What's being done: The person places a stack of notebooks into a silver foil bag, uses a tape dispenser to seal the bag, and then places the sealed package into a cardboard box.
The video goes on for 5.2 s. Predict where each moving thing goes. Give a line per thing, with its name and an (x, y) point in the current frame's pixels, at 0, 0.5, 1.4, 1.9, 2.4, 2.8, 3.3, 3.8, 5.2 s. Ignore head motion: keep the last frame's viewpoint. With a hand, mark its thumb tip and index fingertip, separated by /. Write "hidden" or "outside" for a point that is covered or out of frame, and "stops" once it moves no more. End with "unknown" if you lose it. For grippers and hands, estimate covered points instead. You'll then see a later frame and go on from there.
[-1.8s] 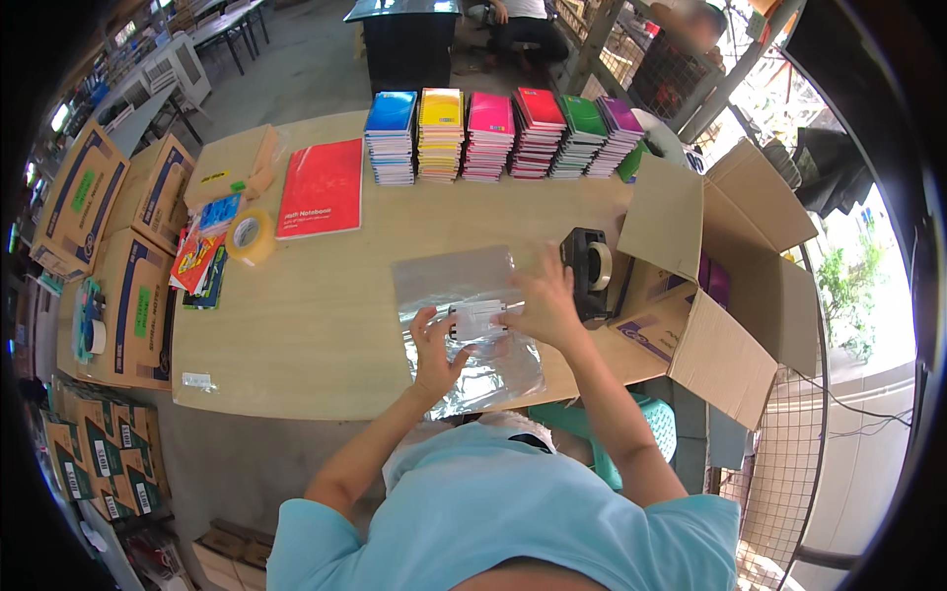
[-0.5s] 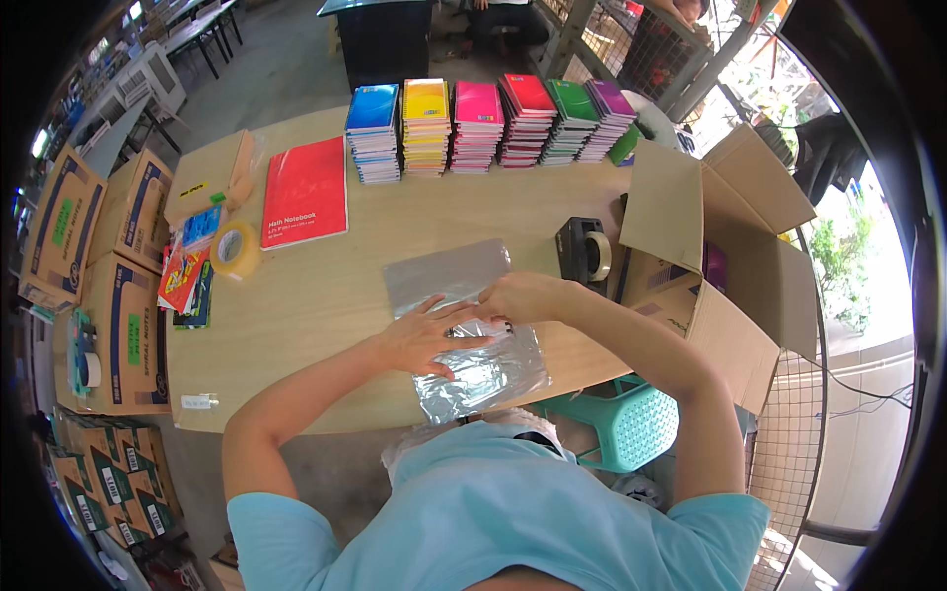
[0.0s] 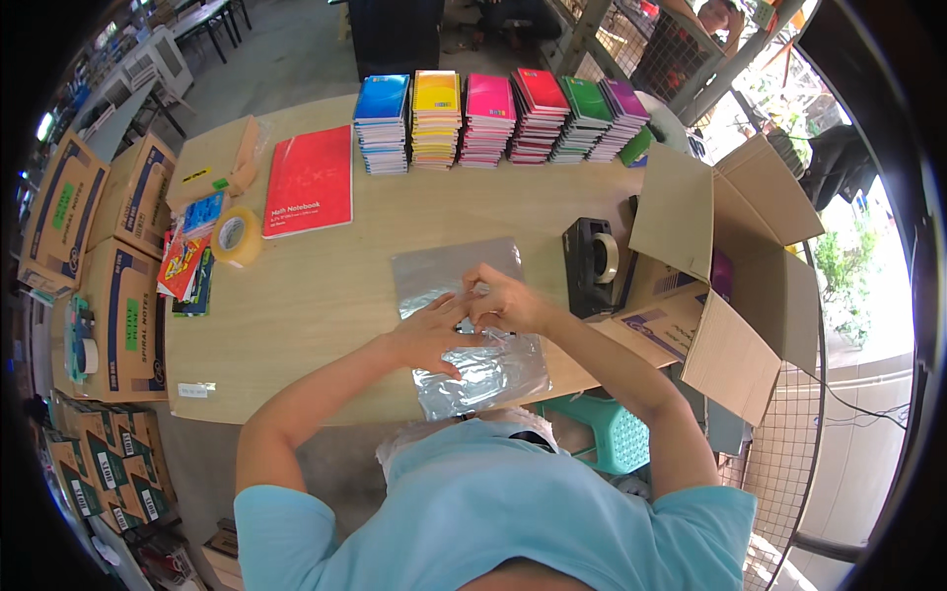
plastic-wrapped notebook pack: (473, 321) (472, 331) (478, 325) (481, 330) (487, 320) (486, 321) (488, 324) (480, 326) (658, 296)
left hand: (452, 381)/(493, 347) (481, 354)/(473, 318) (486, 330)/(459, 307) (478, 330)/(478, 313) (482, 323)/(481, 315) (481, 328)/(478, 327) (484, 339)/(461, 293) (477, 351)/(488, 320) (443, 385)/(447, 319)
right hand: (480, 329)/(477, 321) (471, 326)/(488, 244) (488, 316)/(483, 307) (496, 346)/(489, 339) (605, 292)/(603, 298) (569, 329)/(563, 334) (494, 338)/(499, 352) (523, 323)/(509, 333) (656, 307)/(654, 311)

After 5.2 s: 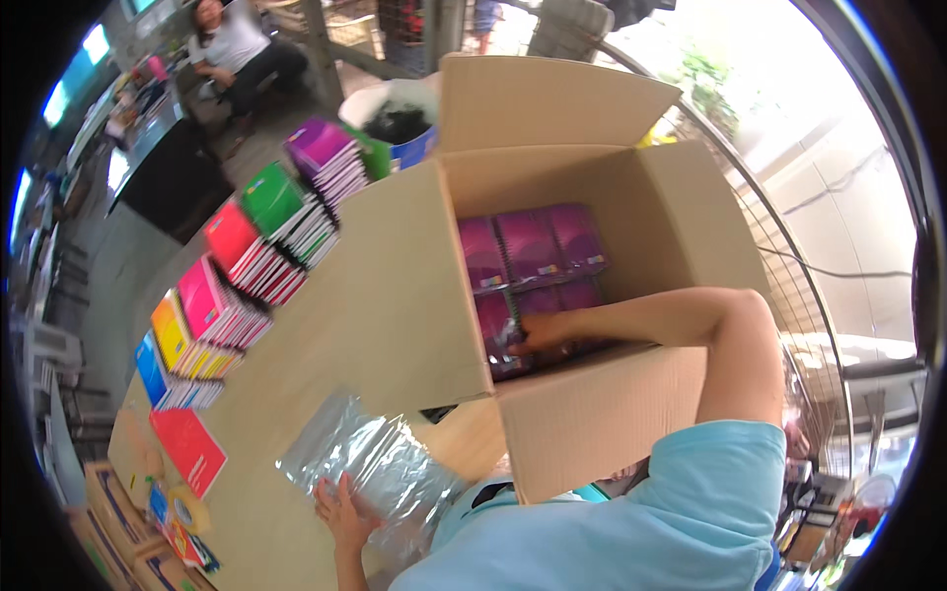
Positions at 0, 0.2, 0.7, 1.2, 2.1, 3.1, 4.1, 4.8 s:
plastic-wrapped notebook pack: (511, 332) (544, 296) hidden hidden hidden hidden hidden hidden
stack of small spiral notebooks: hidden hidden (162, 348) (160, 399) (244, 368) (254, 359) (271, 428) (312, 406)
open cardboard box: (547, 266) (547, 266) (547, 266) (547, 266) (547, 266) (547, 266) (551, 271) (592, 258)
left hand: (384, 522)/(343, 478) (382, 519)/(347, 476) (151, 363)/(141, 372) (153, 410)/(160, 388) (236, 377)/(236, 357) (244, 366)/(241, 350) (255, 436)/(263, 413) (292, 412)/(304, 389)
right hand: (510, 356)/(518, 346) (539, 307)/(549, 277) (349, 489)/(329, 473) (263, 188)/(273, 180) (239, 273)/(226, 249) (245, 237)/(234, 216) (509, 408)/(539, 327) (658, 377)/(667, 360)

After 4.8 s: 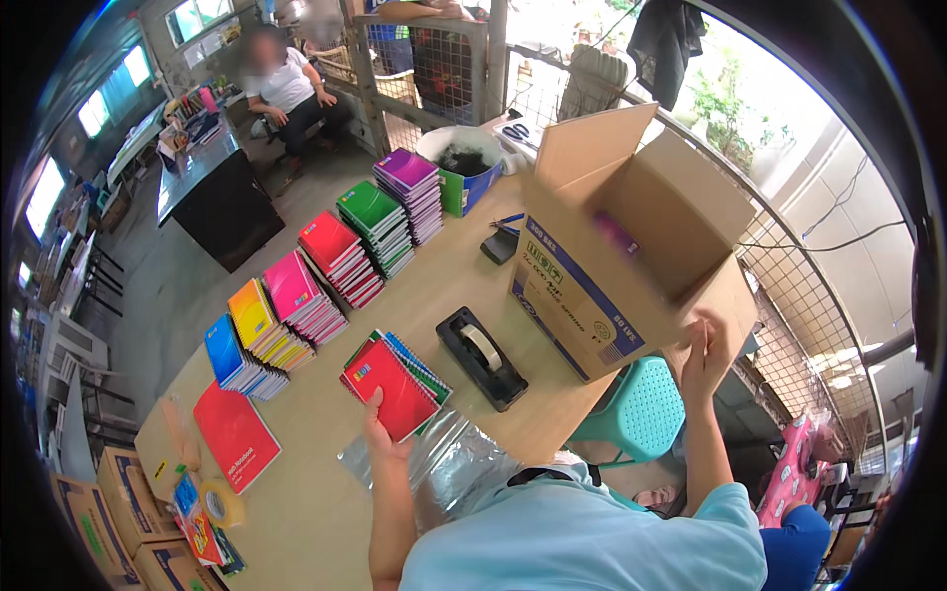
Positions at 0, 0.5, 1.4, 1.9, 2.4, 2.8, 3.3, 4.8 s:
stack of small spiral notebooks: (394, 386) (360, 402) (379, 380) (341, 389) (357, 368) (351, 366) (374, 382) (390, 383)
left hand: (376, 389)/(386, 372) (346, 406)/(353, 389) (369, 382)/(369, 371) (337, 388)/(330, 377) (347, 367)/(338, 355) (338, 379)/(351, 360) (365, 386)/(362, 373) (377, 407)/(364, 388)
right hand: (690, 326)/(695, 312) (648, 343)/(654, 316) (368, 286)/(351, 269) (306, 307)/(290, 297) (373, 321)/(358, 309) (385, 374)/(362, 365) (404, 166)/(415, 156) (418, 352)/(413, 332)

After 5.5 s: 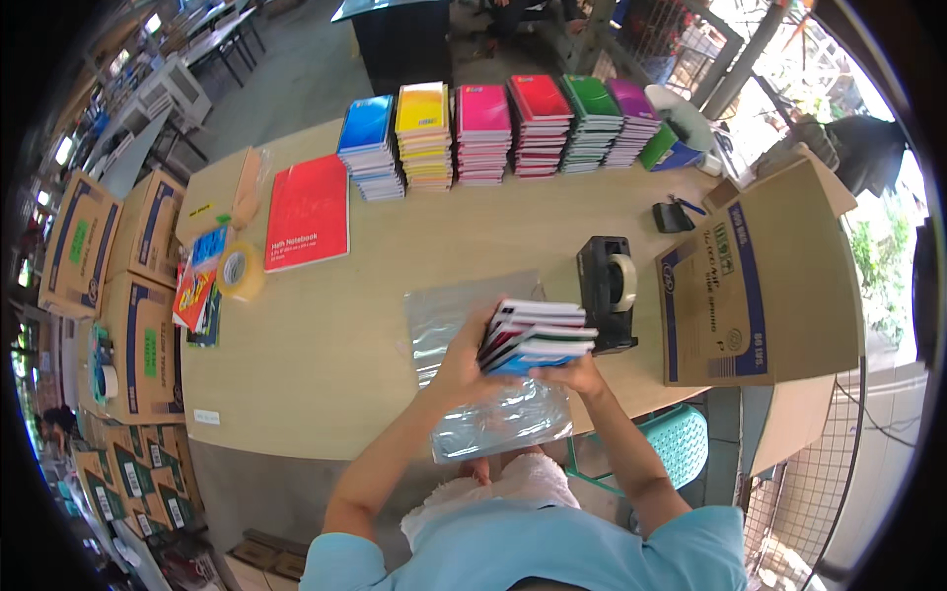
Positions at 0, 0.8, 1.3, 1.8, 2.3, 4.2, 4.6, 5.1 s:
stack of small spiral notebooks: (536, 337) (495, 333) (504, 352) (481, 354) (471, 350) (474, 348) (476, 355) (475, 356)
left hand: (509, 384)/(484, 303) (498, 365)/(473, 308) (452, 391)/(393, 339) (439, 401)/(401, 331) (454, 429)/(438, 396) (515, 398)/(513, 357) (518, 416)/(515, 374) (511, 415)/(514, 376)
right hand: (530, 376)/(538, 320) (492, 362)/(509, 304) (495, 353)/(500, 306) (454, 362)/(463, 324) (475, 347)/(486, 313) (481, 296)/(491, 292) (462, 311)/(486, 320) (492, 289)/(490, 286)

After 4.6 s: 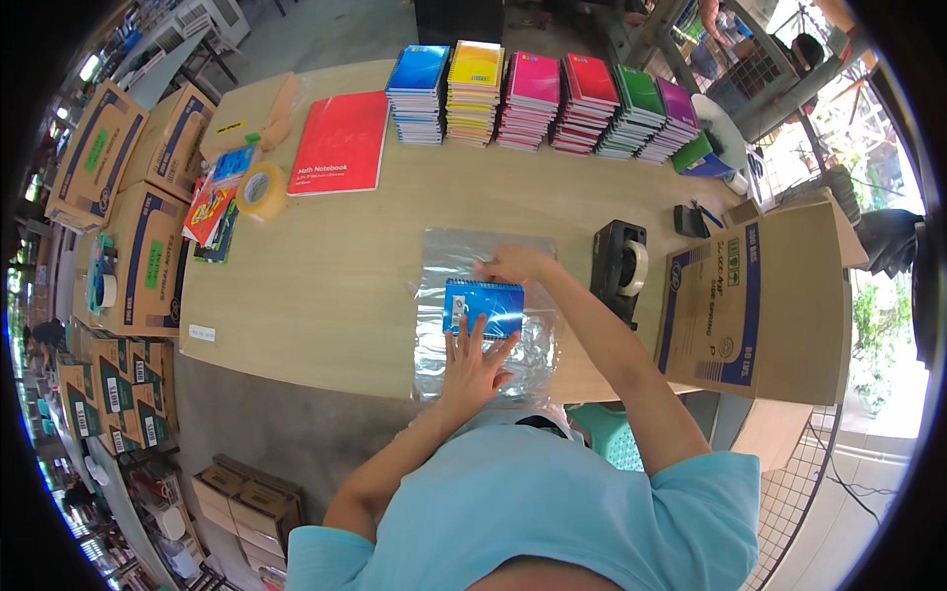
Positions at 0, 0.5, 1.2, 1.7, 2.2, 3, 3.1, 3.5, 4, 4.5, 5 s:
left hand: (511, 375)/(518, 335) (505, 374)/(516, 336) (505, 369)/(518, 334) (506, 357)/(508, 316) (498, 352)/(499, 329) (473, 359)/(465, 325) (460, 349)/(453, 318) (465, 336)/(473, 307) stops
right hand: (477, 265)/(497, 279) (510, 250)/(509, 247) (488, 245)/(489, 242) (488, 266)/(486, 262) (489, 307)/(485, 305) (485, 335)/(480, 304) (486, 333)/(481, 306) (513, 298)/(500, 279) (633, 310)/(635, 311) (614, 332)/(605, 337) (610, 344)/(604, 350)

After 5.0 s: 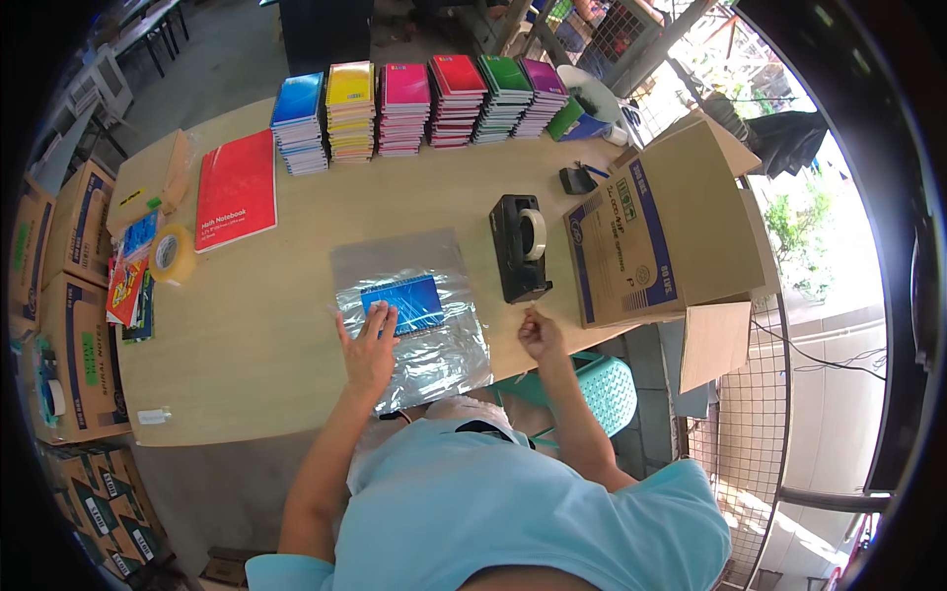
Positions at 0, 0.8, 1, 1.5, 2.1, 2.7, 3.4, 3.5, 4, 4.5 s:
stack of small spiral notebooks: (402, 306) (401, 306) (405, 306) (418, 308) (427, 315) (426, 310) (423, 313) (426, 310) (426, 307) (433, 311)
clear plastic wrapping sheet: (405, 307) (402, 309) (406, 309) (419, 311) (428, 316) (426, 310) (423, 313) (426, 310) (426, 307) (433, 311)
left hand: (395, 340)/(393, 312) (394, 337)/(393, 305) (366, 346)/(340, 311) (429, 343)/(371, 311) (401, 358)/(396, 331) (394, 357)/(425, 324) (393, 355)/(440, 339) (392, 351)/(441, 339) (424, 310)/(426, 268) (442, 362)/(422, 315)
right hand: (532, 310)/(528, 317) (419, 321)/(450, 321) (421, 322)/(450, 318) (422, 340)/(422, 279) (464, 306)/(453, 301) (460, 308)/(459, 303) (442, 320)/(443, 316) (443, 320)/(443, 315) (432, 322)/(436, 247) (435, 319)/(434, 247)

